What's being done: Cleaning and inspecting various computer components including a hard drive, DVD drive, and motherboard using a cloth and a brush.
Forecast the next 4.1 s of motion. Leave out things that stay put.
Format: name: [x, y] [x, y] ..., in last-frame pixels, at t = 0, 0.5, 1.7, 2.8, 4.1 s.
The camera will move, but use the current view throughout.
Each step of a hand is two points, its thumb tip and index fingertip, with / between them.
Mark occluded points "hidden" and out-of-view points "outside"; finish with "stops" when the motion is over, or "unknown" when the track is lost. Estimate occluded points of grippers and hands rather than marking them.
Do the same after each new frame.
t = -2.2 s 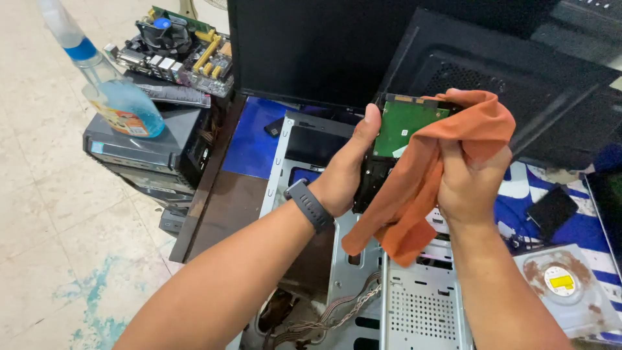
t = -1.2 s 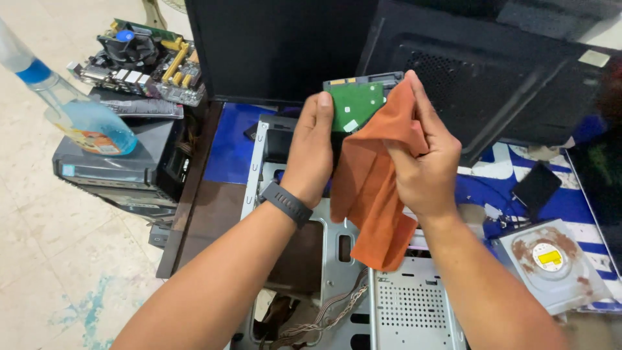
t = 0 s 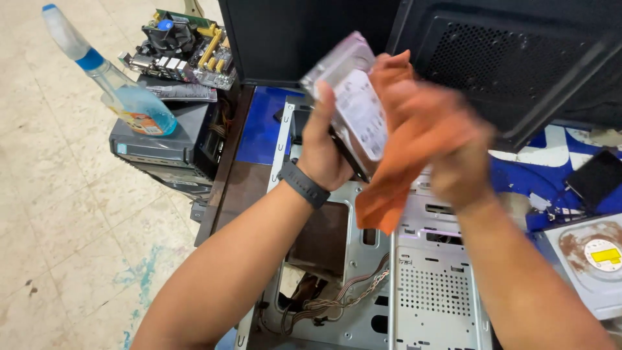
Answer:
hard drive with green circuit board: [352, 107] [382, 101] [253, 122] hidden [246, 143]
orange cloth: [406, 136] [390, 148] [391, 140] [390, 140] [390, 145]
left hand: [322, 86]/[378, 61] [401, 113]/[389, 68] [286, 134]/[240, 111] [269, 138]/[241, 100] [397, 120]/[397, 92]
right hand: [436, 126]/[386, 118] [410, 101]/[408, 71] [412, 133]/[392, 97] [412, 134]/[388, 98] [411, 122]/[386, 92]

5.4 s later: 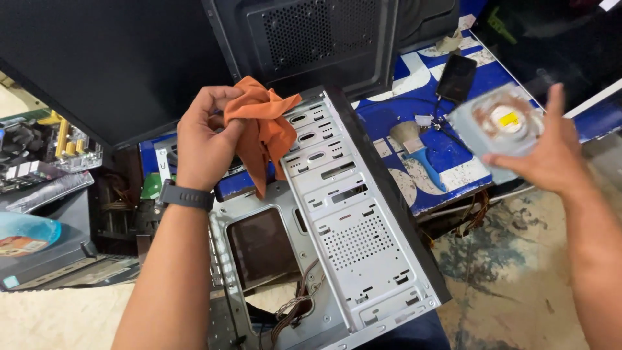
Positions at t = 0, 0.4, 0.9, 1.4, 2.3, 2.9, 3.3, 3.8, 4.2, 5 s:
orange cloth: [260, 126] [252, 120] [240, 154] [259, 194] [242, 105] [285, 61] [263, 72] [298, 16] [283, 64] [267, 68]
rusty silver DVD drive with yellow label: [501, 128] [309, 77] [183, 86] [209, 109] [256, 41] [217, 73] [142, 74] [236, 86] [212, 72] [189, 54]
left hand: [243, 110]/[242, 97] [226, 101]/[217, 87] [158, 100]/[158, 66] [177, 114]/[181, 74] [221, 139]/[212, 139] [229, 123]/[188, 57] [120, 93]/[80, 60] [133, 75]/[198, 74] [154, 84]/[164, 78] [152, 77]/[151, 94]
right hand: [482, 165]/[560, 84] [335, 105]/[372, 6] [249, 76]/[265, 15] [271, 56]/[248, 48] [281, 97]/[239, 66] [281, 45]/[259, 38] [242, 65]/[228, 72] [305, 27]/[292, 19] [279, 31]/[263, 41] [252, 79]/[257, 85]

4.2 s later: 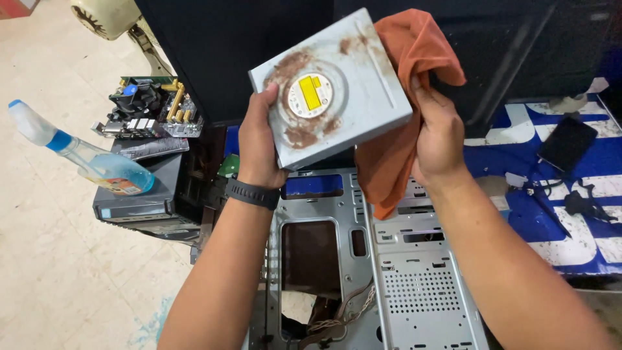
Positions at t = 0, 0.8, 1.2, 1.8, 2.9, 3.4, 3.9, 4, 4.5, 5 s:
orange cloth: [406, 102] [382, 98] [345, 126] [440, 88] [446, 89] [378, 87] [350, 102] [336, 116] [403, 114] [355, 122]
rusty silver DVD drive with yellow label: [328, 89] [314, 69] [302, 63] [351, 99] [368, 104] [326, 105] [320, 99] [313, 93] [320, 94] [315, 80]
left hand: [278, 89]/[284, 84] [280, 84]/[267, 94] [264, 87]/[248, 97] [323, 116]/[277, 44] [350, 140]/[295, 46] [322, 104]/[313, 85] [299, 96]/[297, 86] [281, 92]/[283, 86] [289, 96]/[290, 85] [285, 94]/[285, 81]
right hand: [415, 71]/[394, 77] [367, 107]/[363, 110] [325, 152]/[314, 135] [436, 89]/[446, 57] [389, 111]/[379, 112] [350, 142]/[342, 139] [332, 149]/[338, 128] [325, 151]/[335, 121] [396, 127]/[404, 140] [317, 154]/[321, 96]

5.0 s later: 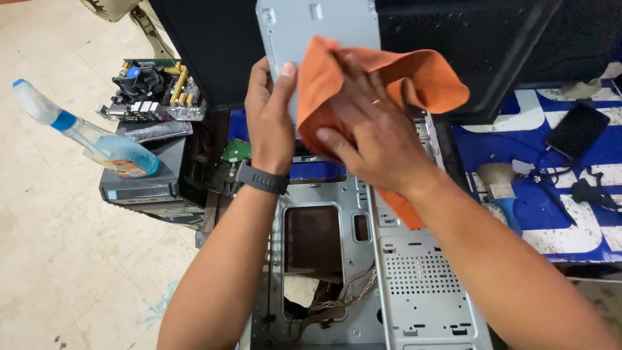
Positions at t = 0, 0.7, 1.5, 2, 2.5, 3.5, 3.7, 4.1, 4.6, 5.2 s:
orange cloth: [360, 97] [357, 114] [383, 152] [400, 156] [405, 155] [396, 124] [390, 158] [380, 157] [397, 164] [383, 156]
rusty silver DVD drive with yellow label: [319, 53] [317, 74] [354, 59] [359, 74] [366, 79] [319, 50] [350, 74] [310, 55] [357, 82] [294, 42]
left hand: [288, 68]/[288, 56] [287, 70]/[265, 56] [277, 61]/[265, 45] [291, 69]/[317, 78] [299, 67]/[319, 81] [243, 58]/[275, 46] [282, 60]/[311, 66] [245, 58]/[279, 58] [300, 66]/[319, 86] [227, 63]/[252, 42]
right hand: [320, 131]/[325, 71] [335, 142]/[341, 77] [399, 75]/[435, 28] [436, 51]/[414, 54] [430, 52]/[409, 44] [450, 45]/[443, 18] [455, 51]/[436, 6] [385, 88]/[372, 46] [420, 60]/[434, 17] [380, 86]/[375, 43]

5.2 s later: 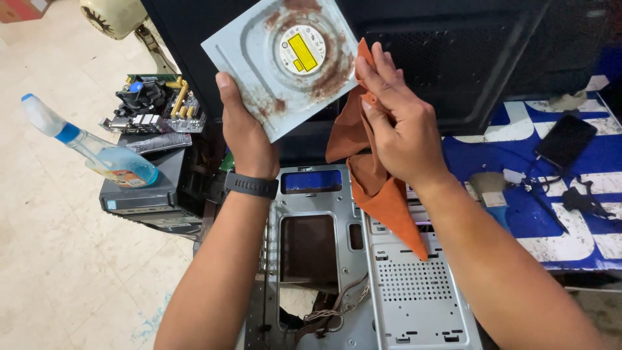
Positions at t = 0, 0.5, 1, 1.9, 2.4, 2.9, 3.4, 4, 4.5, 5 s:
orange cloth: [371, 167] [360, 193] [368, 208] [388, 206] [408, 203] [408, 203] [408, 203] [407, 180] [406, 180] [409, 185]
rusty silver DVD drive with yellow label: [287, 60] [279, 54] [293, 65] [340, 97] [308, 72] [330, 93] [372, 80] [596, 63] outside outside
left hand: [222, 81]/[247, 60] [215, 89]/[233, 63] [229, 82]/[259, 75] [299, 91]/[302, 104] [255, 82]/[275, 60] [261, 100]/[288, 58] [262, 95]/[297, 80] [389, 197]/[380, 188] [387, 194]/[382, 185] [388, 190]/[384, 185]
right hand: [368, 101]/[362, 61] [329, 124]/[321, 84] [332, 157]/[301, 153] [360, 119]/[338, 95] [382, 92]/[398, 58] [403, 90]/[397, 92] [459, 86]/[452, 45] outside outside outside

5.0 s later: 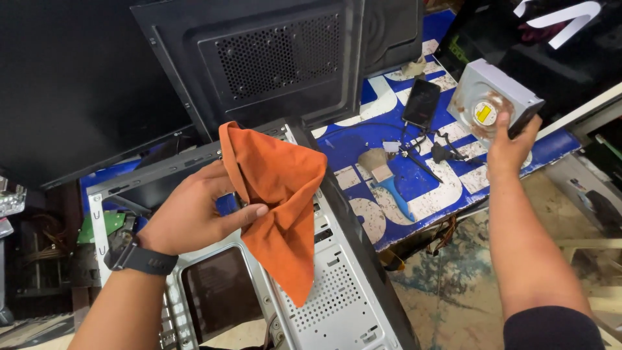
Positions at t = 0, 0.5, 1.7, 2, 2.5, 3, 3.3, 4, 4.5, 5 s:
orange cloth: [277, 199] [272, 199] [279, 203] [275, 202] [274, 202] [255, 212] [211, 225] [224, 257] stops
paintbrush with blue handle: [383, 176] [383, 176] [356, 161] [381, 155] [399, 169] [352, 242] [352, 242] [352, 242] hidden hidden
left hand: [263, 208]/[262, 202] [258, 205]/[250, 202] [249, 204]/[235, 208] [248, 205]/[243, 206] [245, 205]/[229, 179] [204, 198]/[219, 188] [161, 204]/[161, 196] outside outside outside
right hand: [505, 112]/[527, 108] [511, 125]/[543, 111] [362, 165]/[357, 168] [384, 174]/[378, 158] [410, 183]/[400, 172] [339, 212]/[337, 163] [277, 264]/[252, 219] [283, 254]/[264, 223] [294, 244]/[279, 211] [311, 227]/[304, 201]

